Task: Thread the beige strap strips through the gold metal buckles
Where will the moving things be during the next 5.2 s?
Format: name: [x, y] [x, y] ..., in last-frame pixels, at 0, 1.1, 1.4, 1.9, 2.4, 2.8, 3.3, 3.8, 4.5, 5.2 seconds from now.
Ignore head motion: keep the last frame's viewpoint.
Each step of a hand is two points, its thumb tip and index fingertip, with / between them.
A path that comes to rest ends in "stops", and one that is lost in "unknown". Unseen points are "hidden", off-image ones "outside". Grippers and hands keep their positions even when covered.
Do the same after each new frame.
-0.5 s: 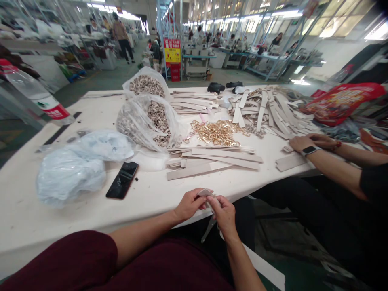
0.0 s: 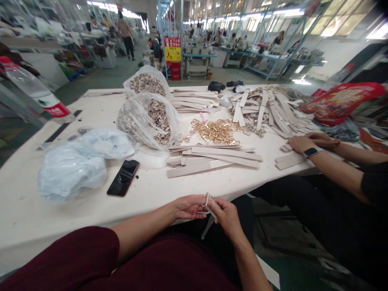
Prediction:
beige strap strip: [210, 208] [206, 224] [206, 226] [199, 192] [198, 169] [198, 165] [211, 168] [216, 170] [218, 171] [215, 169]
gold metal buckle: [206, 204] [191, 203] [192, 206] [184, 185] [179, 167] [179, 165] [180, 166] [183, 169] stops
small gold metal loop: hidden hidden hidden hidden hidden [192, 138] [191, 166] [193, 170] [193, 171] [196, 171]
left hand: [207, 202]/[211, 202] [200, 215]/[190, 208] [201, 217]/[199, 212] [193, 188]/[195, 189] [186, 165]/[186, 168] [186, 163]/[188, 164] [187, 164]/[188, 163] [190, 169]/[191, 169] stops
right hand: [208, 201]/[207, 206] [202, 220]/[199, 214] [202, 219]/[200, 219] [197, 195]/[195, 191] [192, 145]/[191, 146] [192, 142]/[193, 144] [190, 168]/[191, 170] [192, 169]/[195, 171] [197, 173]/[197, 164] [197, 174]/[197, 169]

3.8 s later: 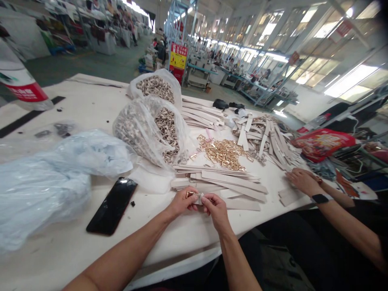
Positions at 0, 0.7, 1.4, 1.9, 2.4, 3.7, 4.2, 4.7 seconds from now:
beige strap strip: [230, 204] [232, 204] [230, 203] [216, 260] outside hidden hidden [206, 274]
gold metal buckle: [190, 195] [190, 194] [191, 196] [200, 240] [194, 267] hidden hidden hidden
small gold metal loop: [202, 198] [202, 199] [207, 200] [216, 259] hidden hidden hidden hidden
left hand: [199, 197]/[198, 195] [200, 198]/[197, 192] [201, 199]/[200, 195] [210, 253]/[209, 244] [200, 278]/[203, 272] unknown
right hand: [202, 198]/[203, 199] [207, 202]/[206, 190] [207, 205]/[207, 197] [211, 274]/[207, 248] outside/[202, 267] unknown

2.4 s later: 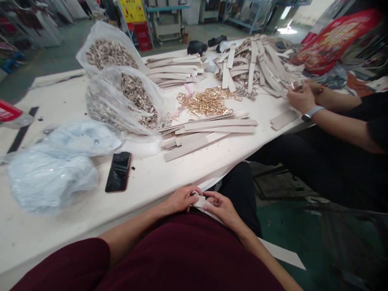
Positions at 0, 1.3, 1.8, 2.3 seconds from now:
beige strap strip: [207, 209] hidden hidden [205, 196]

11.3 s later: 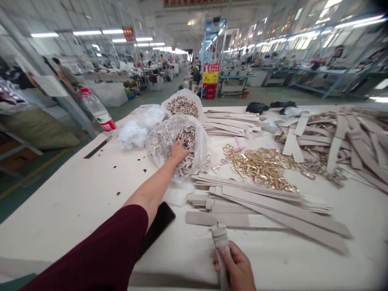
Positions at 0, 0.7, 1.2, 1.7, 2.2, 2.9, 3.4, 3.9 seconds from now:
beige strap strip: [222, 255] [215, 254] [114, 237] [92, 184] stops
gold metal buckle: [218, 226] [209, 227] [101, 181] [108, 167] [113, 155] stops
beige strap strip: hidden hidden hidden hidden [240, 203] [250, 251] outside outside
left hand: [186, 149]/[182, 139] [205, 239]/[215, 244] [96, 174]/[107, 178] [129, 171]/[130, 165] [213, 211]/[213, 199] [202, 213]/[201, 211] [237, 273]/[248, 251] outside/[283, 263]
right hand: [217, 243]/[214, 252] [206, 250]/[209, 239] unknown

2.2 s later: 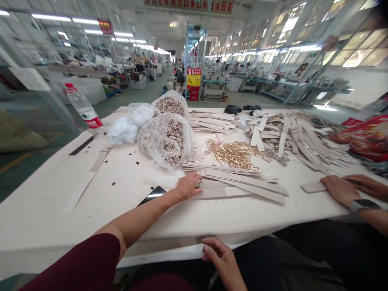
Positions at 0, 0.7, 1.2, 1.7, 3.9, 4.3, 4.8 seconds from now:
beige strap strip: [221, 184] [226, 202] [236, 235] [271, 243] [227, 210] [246, 227] [242, 236]
left hand: [201, 193]/[201, 183] [193, 183]/[192, 184] [217, 212]/[224, 201] [239, 222]/[245, 206] [198, 172]/[197, 173] [235, 208]/[232, 208] [232, 213]/[232, 209]
right hand: [205, 246]/[202, 243] [243, 231]/[242, 219] [235, 232]/[235, 243] [253, 222]/[257, 238] [229, 205]/[221, 208] [247, 211]/[236, 207] [240, 215]/[231, 216]

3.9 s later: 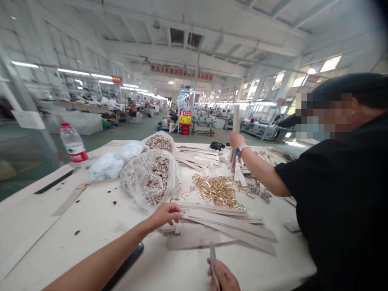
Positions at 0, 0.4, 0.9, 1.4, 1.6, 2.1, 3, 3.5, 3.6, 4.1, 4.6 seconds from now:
beige strap strip: [213, 263] [231, 290] outside outside outside outside [228, 278] [234, 288] [236, 290] outside outside
small beige strap loop: hidden [220, 261] [216, 268] [216, 275] [217, 278] [214, 282] hidden hidden hidden [238, 284] [238, 286]
left hand: [182, 211]/[181, 212] [218, 260]/[216, 260] [216, 268]/[217, 262] [218, 281]/[219, 273] [214, 279]/[215, 277] [214, 282]/[216, 283] unknown
right hand: [215, 256]/[207, 261] [231, 265]/[220, 258] [225, 271]/[215, 272] [227, 274]/[220, 273] [224, 273]/[215, 271] [225, 275]/[215, 275] outside unknown

